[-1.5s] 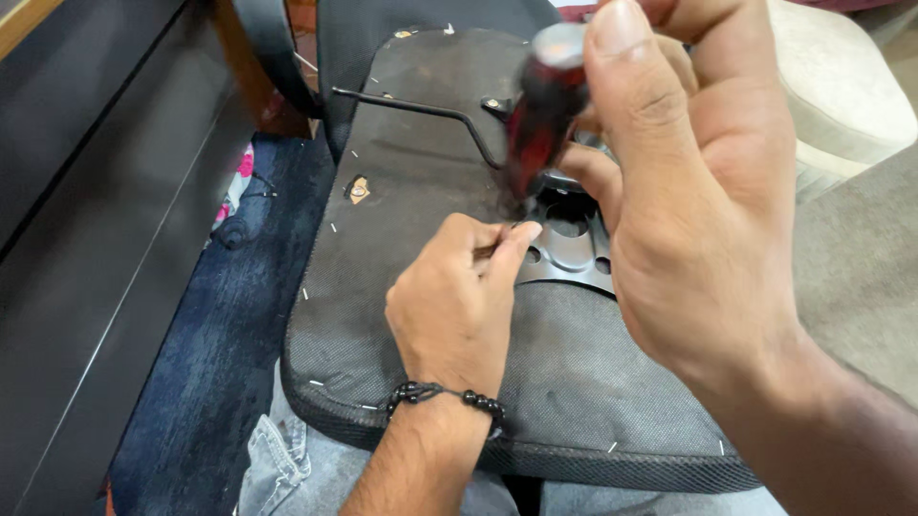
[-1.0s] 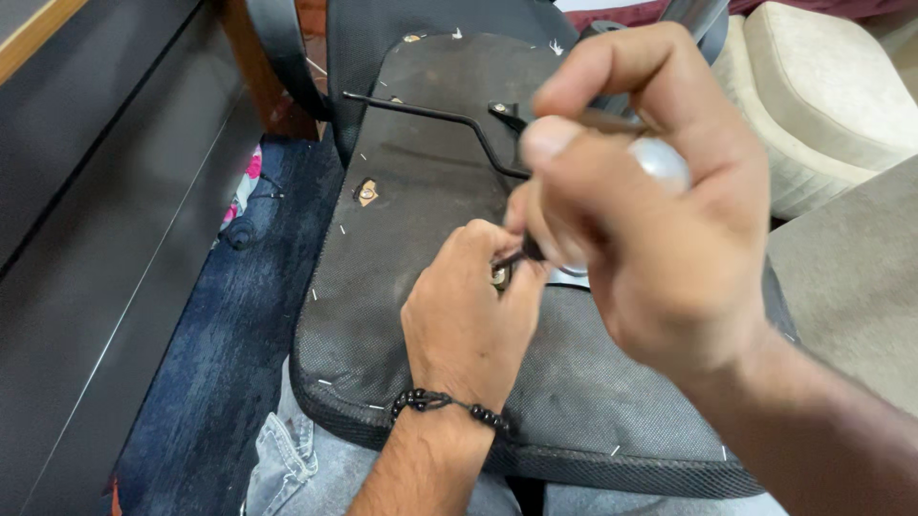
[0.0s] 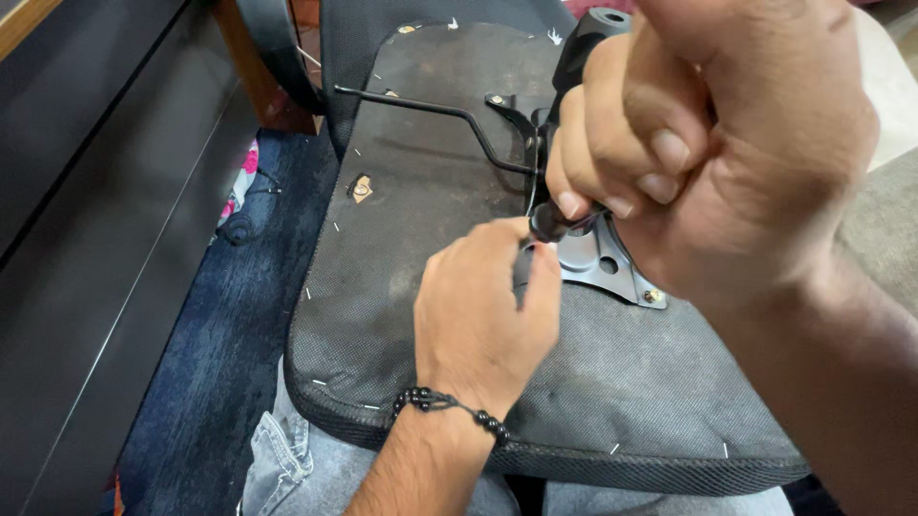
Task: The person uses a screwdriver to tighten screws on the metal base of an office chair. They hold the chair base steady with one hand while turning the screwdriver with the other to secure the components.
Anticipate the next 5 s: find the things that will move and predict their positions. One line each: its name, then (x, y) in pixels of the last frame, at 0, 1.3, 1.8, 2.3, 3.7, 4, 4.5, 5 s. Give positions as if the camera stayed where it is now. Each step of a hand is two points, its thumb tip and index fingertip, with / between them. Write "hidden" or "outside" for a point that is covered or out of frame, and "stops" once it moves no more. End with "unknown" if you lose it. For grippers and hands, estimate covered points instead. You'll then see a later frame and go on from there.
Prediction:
red and black screwdriver: (581, 193) (576, 196) (568, 206) (588, 181) (591, 150) (591, 178) (579, 198) (560, 138)
left hand: (546, 247)/(533, 233) (546, 246)/(521, 246) (536, 248)/(531, 213) (539, 237)/(538, 203) (542, 225)/(522, 230) (548, 230)/(526, 230) (534, 248)/(523, 239) (535, 234)/(525, 233)
right hand: outside/(704, 173) outside/(676, 137) (648, 0)/(664, 180) outside/(662, 128) (706, 2)/(663, 53) (726, 0)/(683, 110) outside/(653, 121) (666, 39)/(598, 52)

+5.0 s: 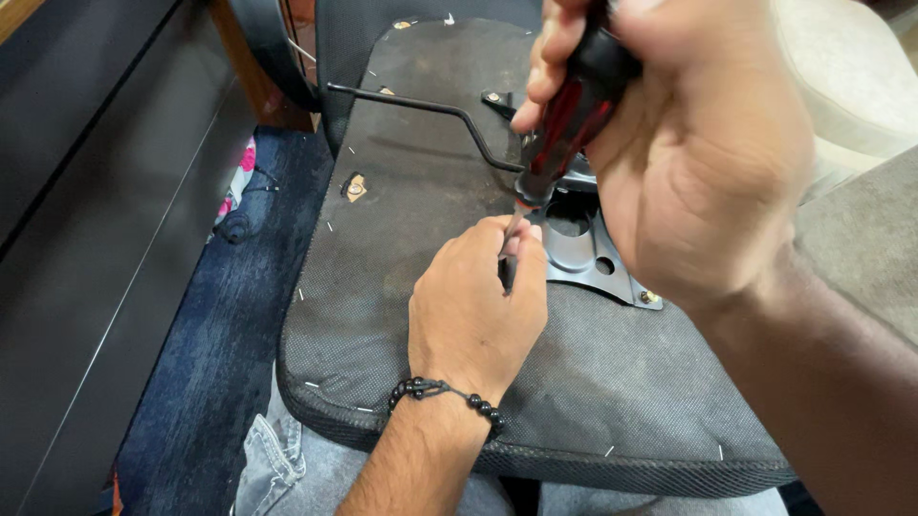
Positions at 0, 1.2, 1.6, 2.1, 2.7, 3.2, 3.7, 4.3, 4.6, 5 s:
red and black screwdriver: (556, 138) (562, 131) (578, 132) (542, 133) (580, 150) (580, 168) (594, 140) (573, 137) (554, 160) (592, 156)
left hand: (533, 234)/(523, 234) (530, 229)/(518, 226) (532, 231)/(523, 227) (530, 228)/(520, 227) (532, 232)/(525, 238) (536, 235)/(526, 216) (534, 235)/(531, 209) (531, 221)/(519, 220) (528, 227)/(523, 226) (536, 231)/(529, 228)
right hand: (663, 36)/(594, 50) (731, 1)/(595, 76) outside/(615, 36) (655, 2)/(566, 33) outside/(603, 90) outside/(604, 86) outside/(625, 94) (612, 10)/(586, 13) (515, 85)/(555, 84) outside/(583, 108)

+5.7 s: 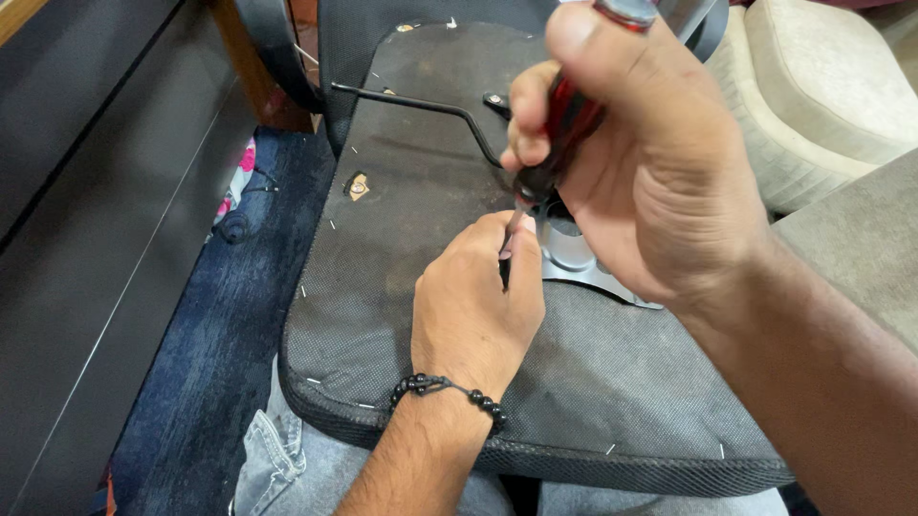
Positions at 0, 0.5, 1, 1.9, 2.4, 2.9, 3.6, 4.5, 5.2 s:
red and black screwdriver: (556, 146) (540, 144) (559, 142) (575, 161) (559, 138) (581, 153) (577, 154) (590, 152) (591, 163)
left hand: (525, 227)/(521, 221) (522, 226)/(518, 221) (526, 226)/(521, 219) (527, 229)/(522, 225) (524, 226)/(513, 228) (541, 217)/(521, 220) (532, 228)/(521, 230) (533, 230)/(525, 225) (540, 231)/(521, 234)
right hand: (588, 20)/(551, 46) (637, 21)/(560, 55) (611, 4)/(593, 3) (587, 57)/(607, 35) (643, 12)/(595, 28) (601, 61)/(597, 42) (596, 115)/(615, 35) (539, 128)/(534, 112) (571, 52)/(605, 62)

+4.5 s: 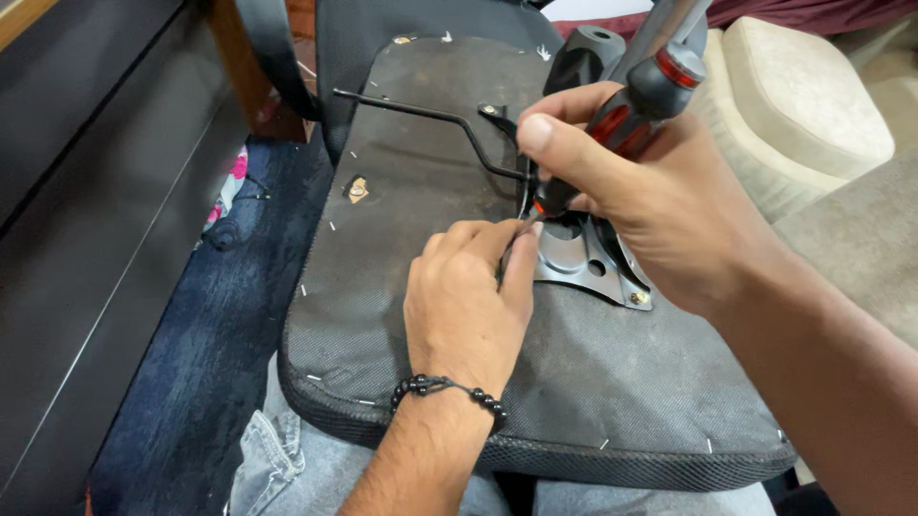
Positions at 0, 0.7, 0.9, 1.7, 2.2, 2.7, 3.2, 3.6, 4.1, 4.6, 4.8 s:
red and black screwdriver: (585, 161) (587, 170) (574, 159) (562, 151) (589, 160) (565, 151) (573, 153) (593, 157) (606, 157) (594, 164) (589, 171)
left hand: (531, 234)/(523, 230) (537, 236)/(519, 239) (531, 230)/(516, 237) (525, 228)/(515, 236) (528, 239)/(522, 230) (522, 236)/(516, 229) (526, 242)/(510, 232) (524, 243)/(509, 237) (525, 248)/(516, 237) stops
right hand: (540, 137)/(533, 123) (572, 66)/(601, 77) (611, 82)/(573, 76) (572, 160)/(544, 107) (566, 183)/(554, 142) (548, 183)/(528, 148) (558, 182)/(548, 158) (575, 181)/(546, 145) (620, 172)/(585, 132) (596, 193)/(581, 149) (559, 205)/(564, 191)

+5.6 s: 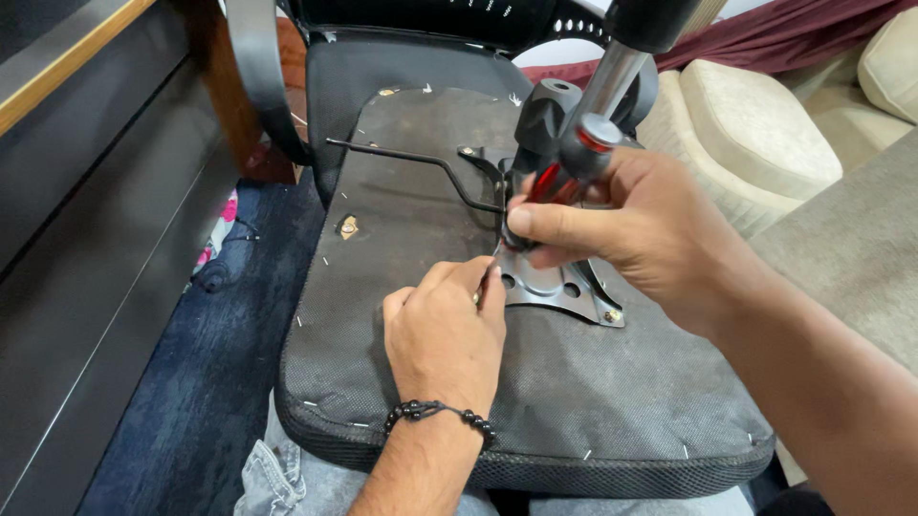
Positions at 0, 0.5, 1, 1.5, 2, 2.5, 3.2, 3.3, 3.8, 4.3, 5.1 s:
red and black screwdriver: (545, 195) (527, 192) (543, 194) (529, 182) (534, 180) (558, 196) (541, 192) (535, 195) (541, 198) (548, 210) (533, 189)
right hand: (527, 217)/(524, 205) (538, 219)/(518, 189) (527, 226)/(538, 214) (515, 194)/(517, 180) (517, 198)/(518, 182) (549, 205)/(547, 199) (576, 180)/(559, 150) (571, 188)/(546, 151) (518, 222)/(532, 189) (509, 237)/(527, 245) (500, 203)/(505, 179)

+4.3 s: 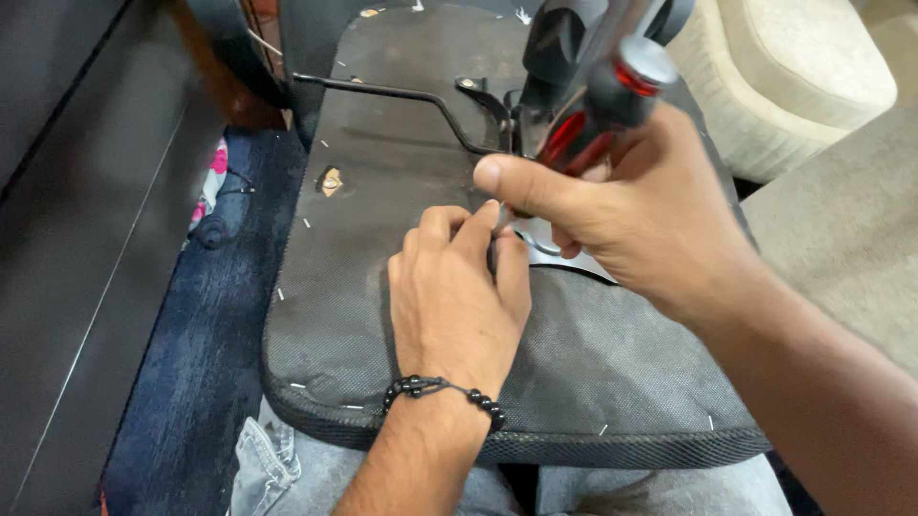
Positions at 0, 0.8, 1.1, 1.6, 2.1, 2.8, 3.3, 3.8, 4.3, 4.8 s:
red and black screwdriver: (562, 158) (544, 131) (532, 149) (540, 139) (539, 141) (563, 147) (569, 140) (551, 167) (551, 162) (532, 154)
left hand: (512, 234)/(497, 205) (505, 221)/(497, 210) (503, 225)/(494, 211) (505, 226)/(493, 216) (501, 222)/(495, 220) (504, 227)/(491, 220) (504, 227)/(493, 220) (508, 229)/(498, 231) (504, 231)/(499, 219) (521, 225)/(496, 230)
right hand: (514, 192)/(537, 201) (502, 149)/(509, 119) (529, 124)/(547, 87) (575, 75)/(548, 88) (735, 71)/(585, 55) outside/(590, 22) outside/(676, 61) (601, 9)/(597, 124) (562, 10)/(645, 120) outside/(525, 74)

